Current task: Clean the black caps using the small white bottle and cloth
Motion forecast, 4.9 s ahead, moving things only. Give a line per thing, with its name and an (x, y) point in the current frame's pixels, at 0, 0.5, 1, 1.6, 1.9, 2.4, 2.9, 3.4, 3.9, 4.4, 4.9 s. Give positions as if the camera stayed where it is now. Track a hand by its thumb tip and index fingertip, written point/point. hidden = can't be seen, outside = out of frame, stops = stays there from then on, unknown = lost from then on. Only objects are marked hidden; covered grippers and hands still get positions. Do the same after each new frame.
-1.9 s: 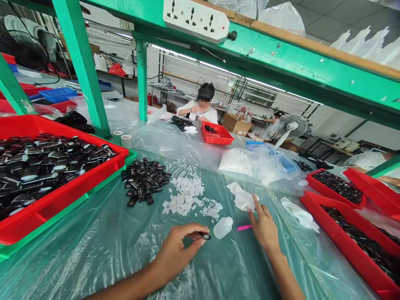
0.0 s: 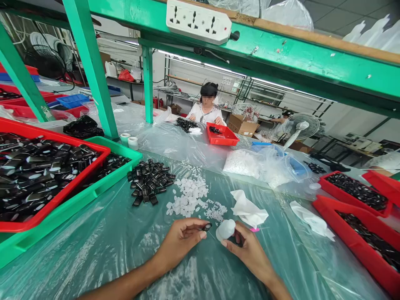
small translucent white bottle: (226, 230) (226, 230) (235, 217) (234, 221) stops
glossy black cap: (207, 227) (184, 201) (184, 202) (114, 195) outside outside outside (159, 232) (174, 242) (179, 246) (180, 252)
left hand: (207, 233)/(210, 225) (185, 201)/(185, 198) (183, 202)/(185, 198) (107, 202)/(113, 190) outside outside outside (158, 240)/(164, 227) (174, 248)/(181, 235) (180, 253)/(185, 238) (181, 255)/(186, 242)
right hand: (224, 239)/(229, 238) (237, 231)/(244, 207) (240, 220)/(245, 209) (160, 193)/(166, 180) (119, 191)/(128, 181) (119, 194)/(130, 184) (187, 186)/(188, 184) (185, 198)/(186, 198) (188, 235)/(182, 226) (188, 244)/(184, 233) (189, 251)/(180, 242)

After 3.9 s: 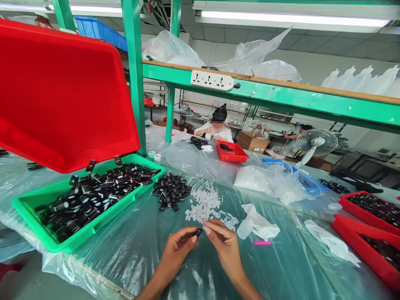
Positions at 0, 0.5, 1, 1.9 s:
glossy black cap: (198, 233) (201, 238) (202, 242) (205, 234)
left hand: (198, 237)/(202, 230) (201, 242)/(204, 233) (203, 243)/(205, 236) (206, 237)/(207, 225)
right hand: (207, 229)/(203, 222) (207, 237)/(204, 228) (208, 241)/(202, 235) (262, 224)/(259, 220)

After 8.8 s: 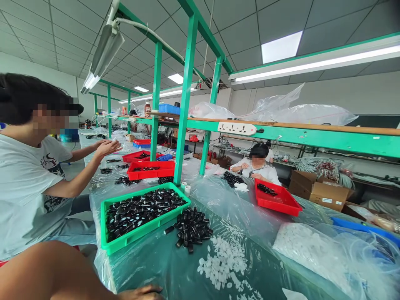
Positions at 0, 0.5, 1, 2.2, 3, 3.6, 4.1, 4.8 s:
glossy black cap: hidden hidden hidden (186, 244) (207, 242) (215, 265) (228, 286) (229, 299)

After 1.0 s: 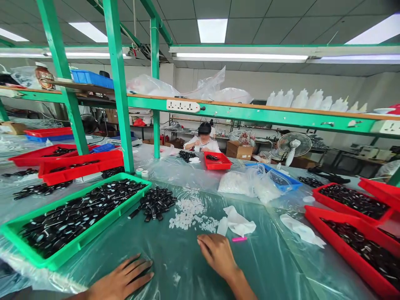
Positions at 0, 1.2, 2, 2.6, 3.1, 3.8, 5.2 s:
small translucent white bottle: (223, 227) (223, 227) (223, 227) (222, 227) (220, 225) (215, 232) (212, 235)
glossy black cap: hidden (154, 217) (173, 207) (182, 218) (193, 223) (195, 231) (195, 235)
left hand: outside/(153, 277) (161, 220)/(163, 214) (178, 206)/(180, 204) (184, 219)/(187, 216) (197, 225)/(200, 223) (197, 235)/(200, 229) (197, 238)/(202, 234)
right hand: (202, 242)/(198, 242) (198, 246)/(195, 250) (229, 228)/(231, 220) (223, 232)/(226, 226) (222, 225)/(223, 220) (221, 227)/(216, 234) (210, 233)/(214, 234)

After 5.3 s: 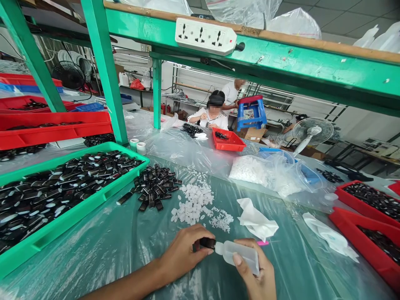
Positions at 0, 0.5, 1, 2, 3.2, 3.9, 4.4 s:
left hand: (213, 250)/(218, 243) (209, 251)/(214, 244) (211, 252)/(214, 245) (210, 249)/(212, 249) (211, 252)/(219, 243) (210, 249)/(216, 245) (210, 248)/(215, 244)

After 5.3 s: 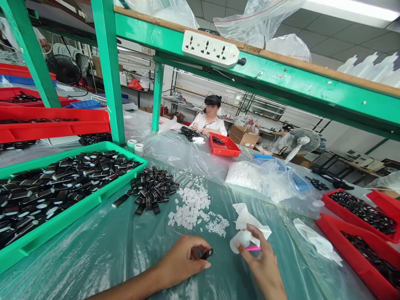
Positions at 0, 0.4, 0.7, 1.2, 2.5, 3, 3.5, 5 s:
glossy black cap: (207, 253) (208, 270) (207, 270) (206, 243) (195, 223) (199, 231) (204, 239) (204, 240)
left hand: (212, 265)/(213, 258) (210, 283)/(214, 274) (209, 285)/(214, 275) (211, 249)/(216, 254) (204, 227)/(206, 227) unknown
right hand: (242, 240)/(249, 229) (214, 233)/(204, 226) (203, 221)/(194, 222) (216, 238)/(213, 231) (204, 236)/(200, 232) (216, 230)/(213, 231) (215, 236)/(213, 234) (211, 244)/(208, 236)

